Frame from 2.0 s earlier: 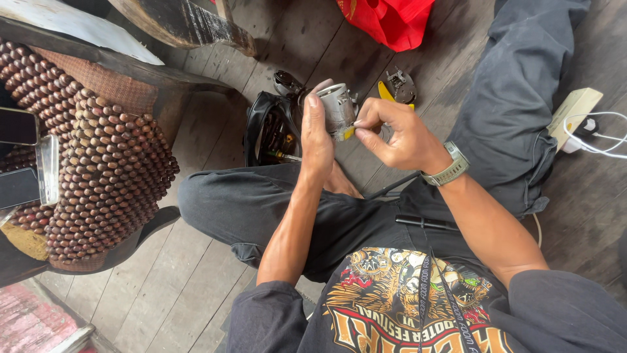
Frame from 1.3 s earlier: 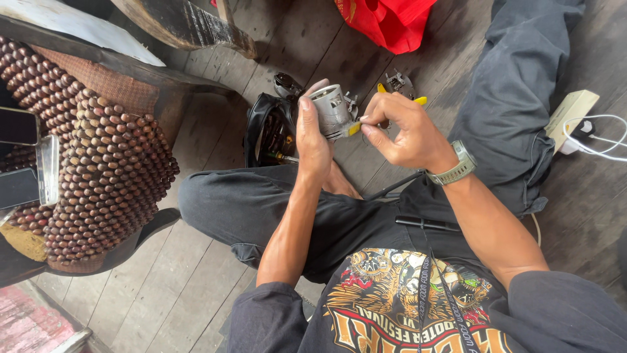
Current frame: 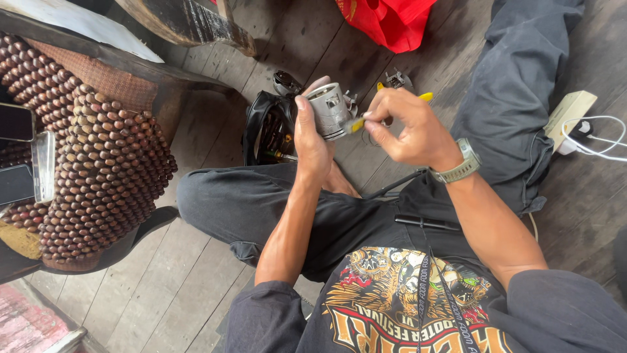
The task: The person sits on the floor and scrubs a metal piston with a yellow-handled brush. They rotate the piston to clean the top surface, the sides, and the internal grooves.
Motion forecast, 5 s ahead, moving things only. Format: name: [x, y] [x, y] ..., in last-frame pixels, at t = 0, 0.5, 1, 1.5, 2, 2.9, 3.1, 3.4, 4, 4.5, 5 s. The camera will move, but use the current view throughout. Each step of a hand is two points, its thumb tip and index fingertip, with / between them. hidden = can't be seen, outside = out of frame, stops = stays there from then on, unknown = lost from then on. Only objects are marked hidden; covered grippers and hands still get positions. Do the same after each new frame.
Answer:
silver metal piston: [329, 112] [330, 111] [327, 113] [328, 111] [324, 114] [324, 106] [327, 106] [325, 105] [315, 102] [317, 99] [316, 105]
yellow-handled brush: [386, 113] [383, 117] [389, 113] [384, 120] [391, 113] [395, 109] [385, 118] [394, 110] [401, 109] [378, 126] [368, 120]
left hand: [296, 103]/[326, 77] [297, 103]/[325, 76] [293, 103]/[323, 77] [295, 102]/[325, 76] [293, 103]/[323, 78] [295, 104]/[305, 79] [306, 103]/[312, 79] [302, 104]/[311, 79] [290, 98]/[292, 76] [298, 101]/[295, 77] [292, 101]/[298, 83]
right hand: [366, 121]/[372, 127] [364, 124]/[371, 131] [365, 120]/[375, 127] [361, 131]/[367, 136] [367, 120]/[378, 127] [371, 117]/[379, 125] [361, 127]/[370, 135] [365, 121]/[375, 131] [371, 108]/[375, 113] [354, 124]/[360, 129] [353, 124]/[362, 125]

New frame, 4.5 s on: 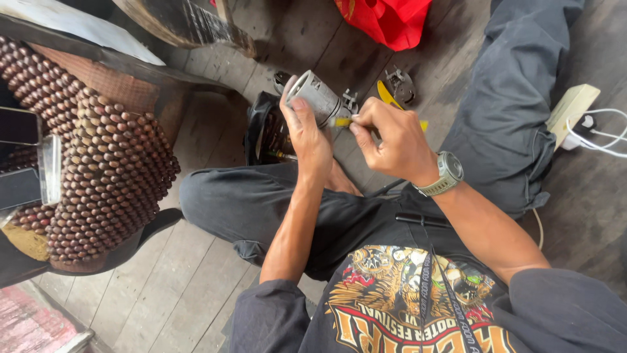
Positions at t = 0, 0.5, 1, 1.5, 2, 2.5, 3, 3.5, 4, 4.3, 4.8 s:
silver metal piston: [316, 98] [316, 104] [315, 105] [314, 105] [316, 106] [327, 108] stops
yellow-handled brush: [377, 124] [368, 118] [357, 139] [357, 137] [390, 102] [387, 114] [396, 98] [396, 104] [386, 112] [392, 104] [395, 101]
left hand: [297, 100]/[295, 77] [292, 101]/[298, 83] [290, 102]/[295, 84] [288, 104]/[295, 84] [285, 104]/[303, 82] [311, 99]/[312, 86] [303, 102]/[301, 86] [302, 100]/[302, 86] [307, 100]/[310, 86] [303, 101]/[307, 86] [313, 97]/[316, 85]
right hand: [353, 122]/[360, 127] [353, 123]/[362, 124] [346, 129]/[355, 138] [344, 132]/[354, 143] [370, 104]/[374, 110] [347, 132]/[371, 134] [357, 116]/[379, 116] [357, 124]/[378, 123] [345, 135]/[368, 134] [350, 125]/[372, 123] [356, 119]/[377, 118]

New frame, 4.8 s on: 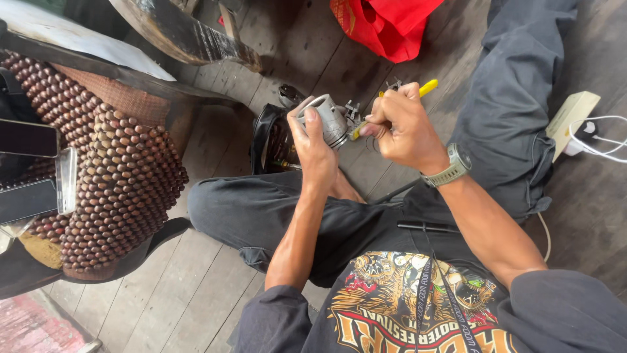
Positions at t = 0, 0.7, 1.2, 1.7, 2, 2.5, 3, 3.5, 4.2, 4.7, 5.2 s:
yellow-handled brush: [392, 111] [388, 118] [388, 118] [391, 112] [400, 106] [403, 106] [405, 106] [401, 110] [389, 125] [386, 125] [391, 118]
left hand: [314, 109]/[317, 97] [308, 112]/[308, 100] [311, 113]/[312, 102] [311, 111]/[315, 100] [301, 116]/[314, 100] [296, 117]/[326, 92] [296, 118]/[330, 95] [295, 118]/[331, 92] [305, 121]/[317, 100] stops
right hand: [355, 128]/[375, 127] [349, 135]/[369, 138] [350, 135]/[371, 137] [353, 132]/[372, 128] [361, 123]/[381, 121] [381, 117]/[393, 117] [383, 119]/[395, 118] [371, 129]/[386, 125] [347, 149]/[369, 146] [343, 149]/[366, 146] [347, 138]/[369, 137]

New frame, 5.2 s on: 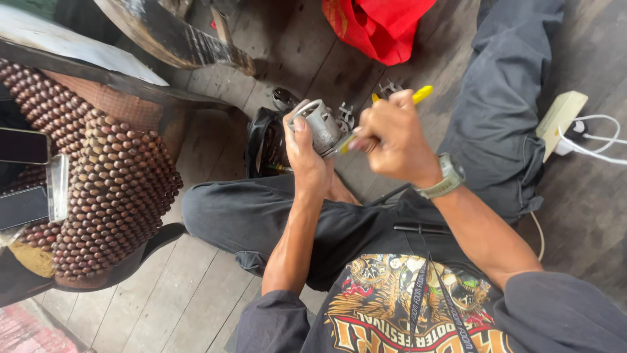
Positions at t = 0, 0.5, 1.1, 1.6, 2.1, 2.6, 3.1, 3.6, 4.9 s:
yellow-handled brush: [384, 122] [395, 115] [377, 125] [384, 121] [403, 104] [393, 111] [386, 122] [380, 126] [391, 118]
left hand: [294, 123]/[307, 103] [299, 124]/[312, 105] [298, 116]/[307, 103] [298, 119]/[309, 102] [291, 121]/[310, 100] [295, 119]/[308, 97] [312, 122]/[315, 101] stops
right hand: [340, 142]/[363, 140] [354, 134]/[376, 131] [336, 149]/[359, 144] [343, 141]/[365, 138] [364, 118]/[386, 117] [360, 124]/[378, 124] [347, 136]/[369, 136] [341, 147]/[363, 144] [351, 135]/[372, 134]

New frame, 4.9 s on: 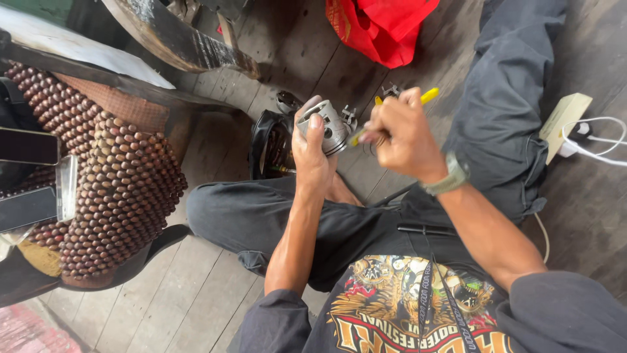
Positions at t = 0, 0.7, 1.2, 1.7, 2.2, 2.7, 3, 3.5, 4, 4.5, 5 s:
yellow-handled brush: [393, 119] [393, 117] [389, 122] [389, 121] [418, 106] [395, 114] [384, 120] [381, 127] [380, 125] [384, 126] [388, 121]
left hand: [316, 123]/[318, 101] [317, 120]/[319, 99] [316, 123]/[317, 103] [314, 121]/[317, 101] [297, 118]/[317, 96] [301, 117]/[326, 94] [313, 117]/[315, 99] [310, 118]/[314, 100] stops
right hand: [353, 135]/[374, 134] [353, 136]/[375, 135] [350, 137]/[372, 140] [350, 144]/[373, 138] [391, 117]/[403, 117] [365, 124]/[384, 126] [351, 137]/[370, 135] [349, 150]/[368, 141] [347, 148]/[367, 141] [348, 148]/[367, 141] [351, 136]/[371, 136]

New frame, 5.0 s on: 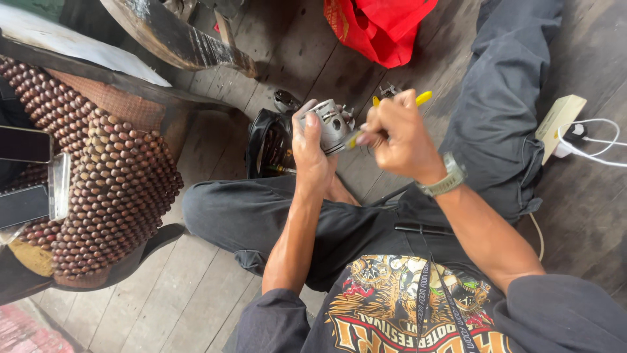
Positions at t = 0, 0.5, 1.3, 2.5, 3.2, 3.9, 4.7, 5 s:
silver metal piston: [328, 126] [321, 119] [328, 121] [330, 113] [332, 106] [333, 109] stops
yellow-handled brush: [387, 121] [395, 111] [394, 111] [385, 102] [380, 87] [387, 76] [387, 93] [385, 91]
left hand: [307, 119]/[313, 101] [289, 113]/[322, 100] [306, 110]/[324, 102] [305, 102]/[329, 93] [305, 89]/[328, 76] [302, 97]/[330, 79] [316, 95]/[330, 84] [315, 96]/[330, 84]
right hand: [350, 136]/[370, 136] [364, 117]/[380, 118] [354, 115]/[371, 121] [379, 100]/[383, 101] [373, 88]/[380, 86] [358, 85]/[360, 81] [358, 92]/[365, 104] [359, 93]/[366, 100]

